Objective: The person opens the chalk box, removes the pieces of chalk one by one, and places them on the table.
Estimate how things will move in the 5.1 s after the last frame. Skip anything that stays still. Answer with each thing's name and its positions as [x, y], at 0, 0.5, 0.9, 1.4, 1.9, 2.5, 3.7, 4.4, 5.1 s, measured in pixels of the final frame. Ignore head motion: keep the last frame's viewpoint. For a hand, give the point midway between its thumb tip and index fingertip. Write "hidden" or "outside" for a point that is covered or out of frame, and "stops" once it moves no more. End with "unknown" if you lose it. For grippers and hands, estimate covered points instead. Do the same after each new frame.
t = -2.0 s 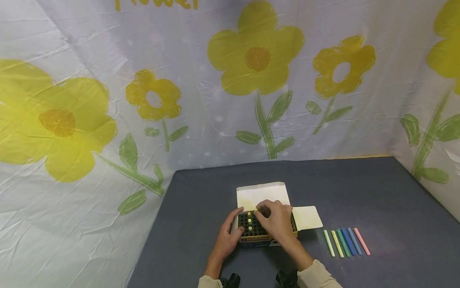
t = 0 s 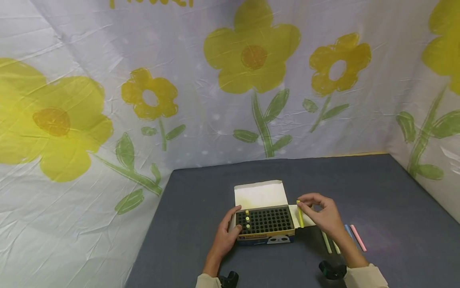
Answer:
bright yellow chalk stick: [300, 214] [323, 215] [339, 219] [355, 225] [364, 235] [369, 240] hidden [366, 237] [366, 237]
right hand: [294, 202] [317, 203] [331, 206] [345, 211] [351, 220] [351, 225] [322, 207] [282, 210] [256, 218]

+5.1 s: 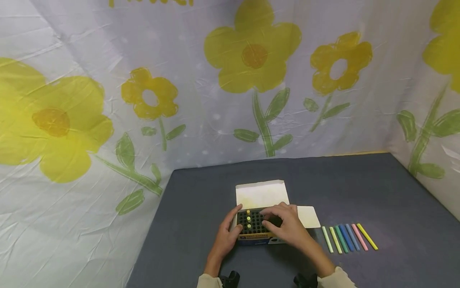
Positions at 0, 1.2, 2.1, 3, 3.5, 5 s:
light green chalk stick: [249, 226] [249, 225] [247, 224] [268, 219] [290, 216] [374, 232]
right hand: [257, 218] [244, 226] [243, 222] [263, 206] [284, 202] [359, 217]

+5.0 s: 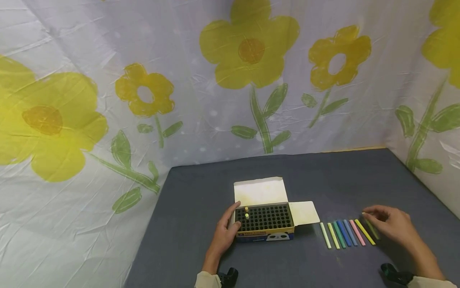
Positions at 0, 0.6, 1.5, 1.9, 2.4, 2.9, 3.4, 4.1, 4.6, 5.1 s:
right hand: [357, 213] [355, 217] [316, 197] [303, 197] [274, 206] [258, 211] [249, 214] [243, 216] [241, 216] [239, 211]

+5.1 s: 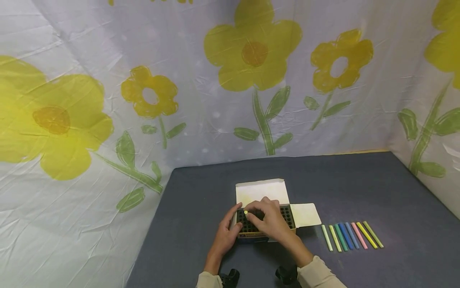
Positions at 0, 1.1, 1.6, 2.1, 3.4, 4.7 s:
pale yellow chalk stick: [247, 214] [275, 212] [300, 214] [332, 215] [380, 232] [380, 232]
right hand: [241, 212] [271, 200] [294, 201] [325, 203] [365, 219] [318, 197]

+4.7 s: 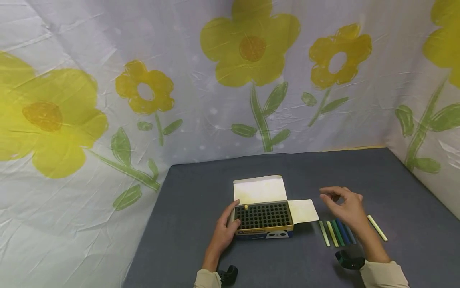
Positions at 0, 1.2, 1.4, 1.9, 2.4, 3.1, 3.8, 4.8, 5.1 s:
orange-yellow chalk stick: [247, 207] [247, 207] [247, 207] [247, 207] [246, 207] [245, 206] [246, 203] [277, 210] [289, 210]
right hand: [316, 193] [254, 203] [247, 205] [243, 206] [242, 205] [241, 205] [241, 200] [271, 197] [283, 197]

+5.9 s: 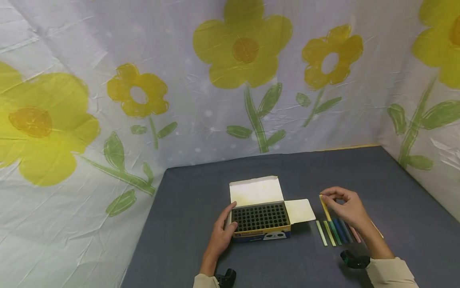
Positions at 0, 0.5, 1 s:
orange-yellow chalk stick: [326, 209] [370, 216] [380, 226]
right hand: [316, 196] [356, 203] [367, 211]

